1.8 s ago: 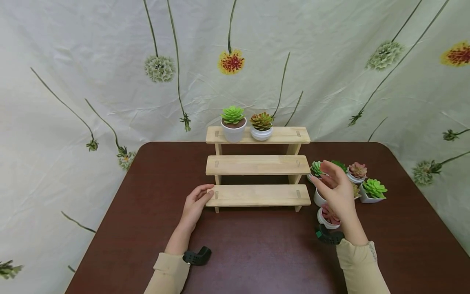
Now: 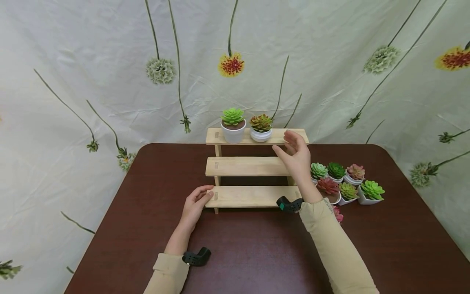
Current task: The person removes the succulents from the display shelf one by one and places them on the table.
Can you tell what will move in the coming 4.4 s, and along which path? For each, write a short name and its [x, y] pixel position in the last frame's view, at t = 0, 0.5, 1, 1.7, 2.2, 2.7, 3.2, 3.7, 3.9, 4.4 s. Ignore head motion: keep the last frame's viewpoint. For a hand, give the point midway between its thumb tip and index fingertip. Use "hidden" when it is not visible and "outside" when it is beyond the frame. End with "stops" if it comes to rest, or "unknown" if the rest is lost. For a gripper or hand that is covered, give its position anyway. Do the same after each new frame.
olive-brown succulent in ribbed white pot: [261, 129] [261, 129] [261, 129] [261, 128] [261, 129] [265, 134] [278, 149] [297, 162] [304, 168] [319, 179]
right hand: [271, 138] [259, 135] [254, 132] [252, 130] [252, 130] [255, 136] [269, 151] [289, 165] [295, 169] [308, 181]

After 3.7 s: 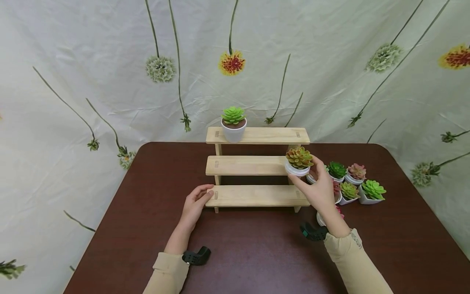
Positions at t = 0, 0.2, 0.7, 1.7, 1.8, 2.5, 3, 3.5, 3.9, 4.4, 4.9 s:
olive-brown succulent in ribbed white pot: [298, 162] [305, 167] [320, 179] [347, 195] [351, 196] [366, 208] [367, 214] [364, 216] [361, 217] [356, 215] [355, 214]
right hand: [289, 164] [296, 168] [309, 180] [334, 196] [338, 197] [355, 208] [356, 215] [353, 217] [352, 217] [346, 216] [345, 215]

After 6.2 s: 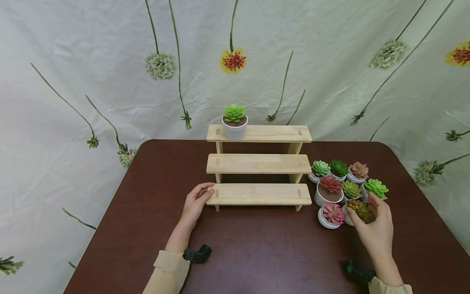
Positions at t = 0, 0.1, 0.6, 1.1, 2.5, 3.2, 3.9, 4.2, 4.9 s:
right hand: [349, 202] [348, 200] [342, 188] [331, 177] [289, 145] [271, 137] [254, 132] [248, 132] [234, 131]

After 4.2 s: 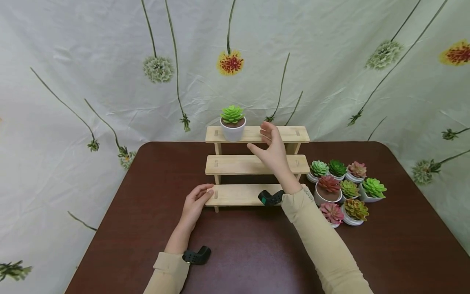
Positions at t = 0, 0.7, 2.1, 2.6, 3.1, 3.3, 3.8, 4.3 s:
bright green succulent in round white pot: [233, 124] [233, 124] [233, 124] [237, 128] [248, 134] [251, 137] [258, 148] [268, 158]
right hand: [246, 133] [232, 132] [226, 126] [229, 131] [240, 137] [243, 140] [251, 152] [260, 161]

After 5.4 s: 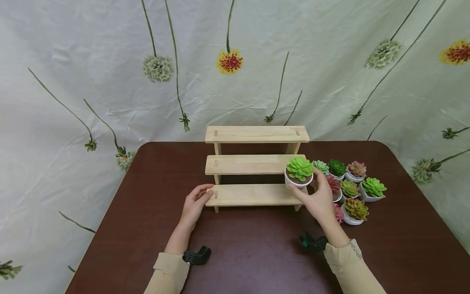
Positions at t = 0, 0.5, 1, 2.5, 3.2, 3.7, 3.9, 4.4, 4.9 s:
bright green succulent in round white pot: [299, 173] [316, 176] [341, 183] [391, 198] [387, 205] [383, 210] stops
left hand: [204, 187] [204, 187] [204, 187] [204, 187] [204, 187] [204, 187] [204, 187] [201, 191] [197, 194]
right hand: [289, 175] [306, 179] [331, 185] [379, 199] [377, 207] [373, 211] [373, 212] [374, 210] [380, 200]

